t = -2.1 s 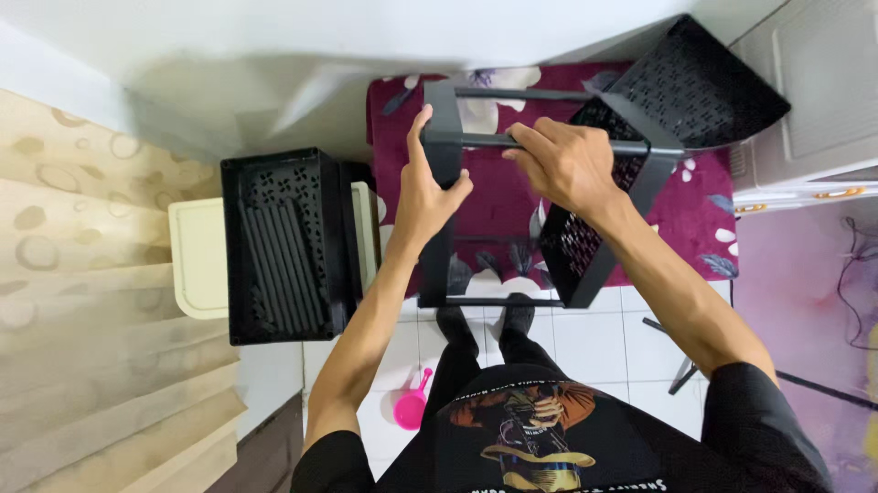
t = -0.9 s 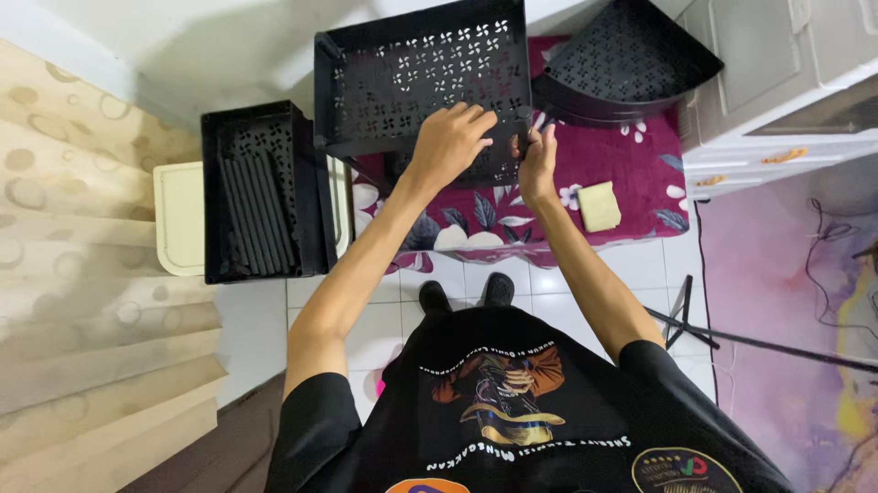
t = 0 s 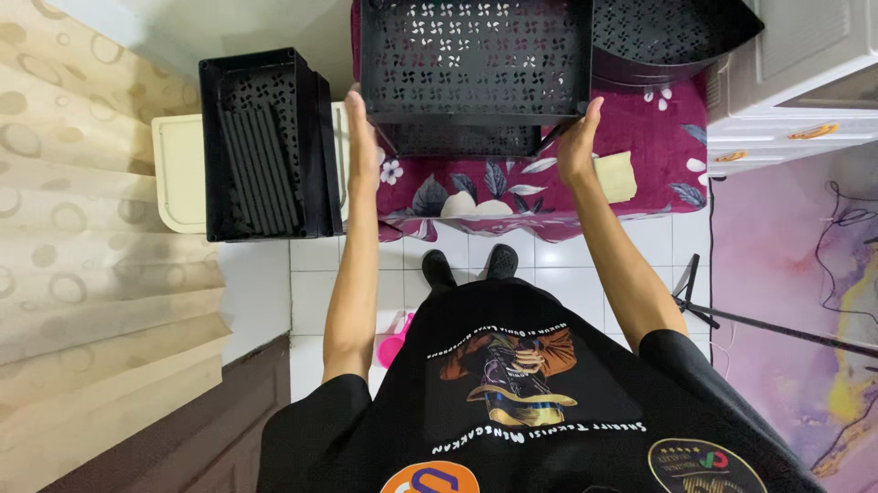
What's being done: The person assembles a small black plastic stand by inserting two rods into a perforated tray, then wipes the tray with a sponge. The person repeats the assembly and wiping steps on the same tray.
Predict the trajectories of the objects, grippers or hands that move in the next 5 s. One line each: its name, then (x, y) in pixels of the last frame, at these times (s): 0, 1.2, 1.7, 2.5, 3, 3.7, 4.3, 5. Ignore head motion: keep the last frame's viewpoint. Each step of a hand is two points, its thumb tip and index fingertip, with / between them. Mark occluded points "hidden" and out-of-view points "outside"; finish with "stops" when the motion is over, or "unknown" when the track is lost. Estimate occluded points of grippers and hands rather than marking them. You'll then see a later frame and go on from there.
black two-tier plastic rack: (471, 79) (486, 78) (498, 92) (500, 96) (502, 88) (493, 83) (470, 86) (473, 88)
left hand: (351, 100)/(350, 85) (380, 106)/(383, 102) (394, 94)/(394, 84) (413, 132)/(390, 100) (440, 126)/(455, 132) (498, 172)/(504, 167) (342, 101)/(370, 106) (350, 108)/(364, 117)
right hand: (601, 107)/(564, 92) (610, 93)/(589, 93) (583, 122)/(605, 123) (558, 93)/(556, 70) (627, 61)/(583, 58) (522, 134)/(532, 113) (585, 99)/(547, 91) (585, 116)/(571, 118)

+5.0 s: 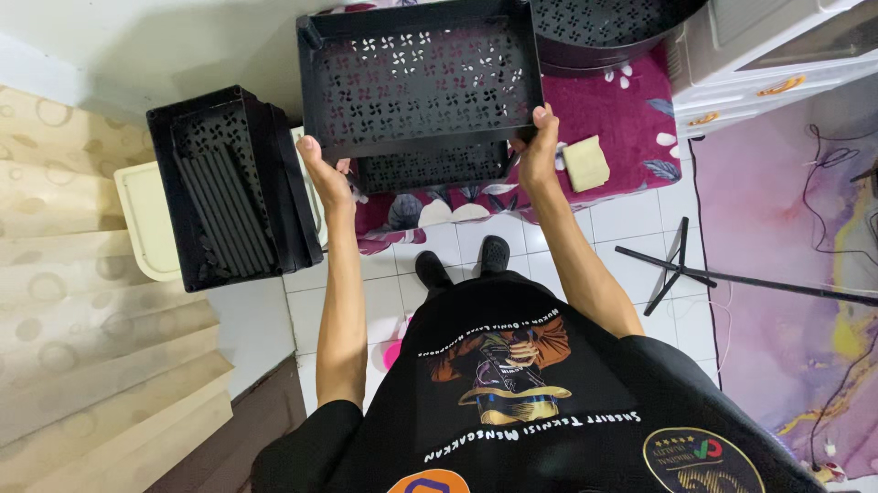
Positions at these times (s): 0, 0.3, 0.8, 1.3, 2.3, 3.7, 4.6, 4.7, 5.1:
black two-tier plastic rack: (425, 101) (424, 104) (428, 104) (435, 107) (424, 100) (429, 102) (445, 102) (440, 101) (453, 98)
left hand: (306, 140)/(322, 146) (308, 147)/(316, 140) (319, 147)/(326, 146) (320, 149)/(328, 146) (295, 116)/(310, 97) (307, 71)/(315, 58) (332, 123)/(347, 156) (320, 124)/(342, 145) (394, 166)/(394, 156)
right hand: (542, 112)/(529, 115) (541, 110)/(532, 121) (549, 103)/(531, 108) (556, 125)/(538, 121) (548, 122)/(525, 121) (539, 13)/(526, 25) (584, 107)/(558, 125) (584, 98)/(559, 117) (618, 125)/(581, 120)

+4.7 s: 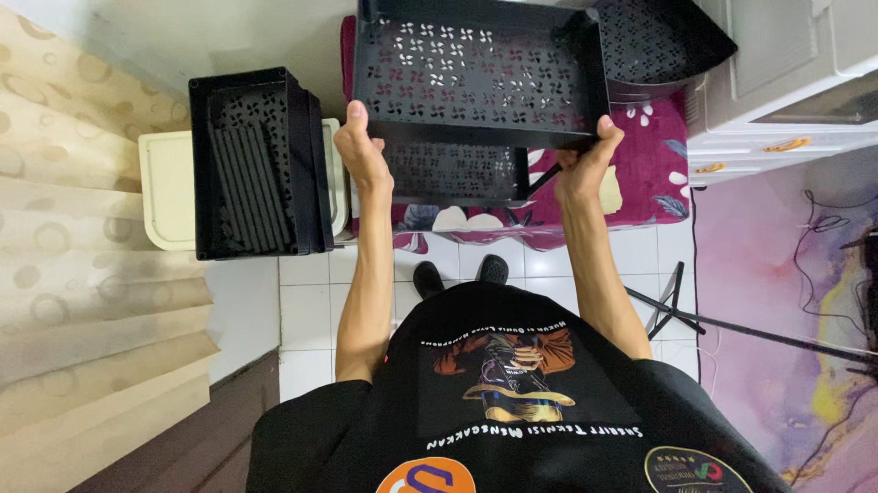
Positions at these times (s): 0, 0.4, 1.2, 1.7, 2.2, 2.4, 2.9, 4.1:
black two-tier plastic rack: (473, 105) (488, 103) (454, 131) (462, 135) (464, 129) (463, 134) (466, 140) (457, 128)
left hand: (355, 112)/(373, 135) (427, 157)/(425, 150) (526, 177)/(480, 173) (376, 113)/(323, 80) (341, 29)/(367, 26) (339, 8)/(399, 40) (371, 14)/(400, 81) (350, 133)/(351, 95)
right hand: (611, 121)/(584, 136) (640, 150)/(604, 142) (549, 130)/(537, 122) (561, 146)/(560, 129) (570, 11)/(539, 39) outside/(530, 53) (550, 9)/(534, 69) (574, 128)/(551, 123)

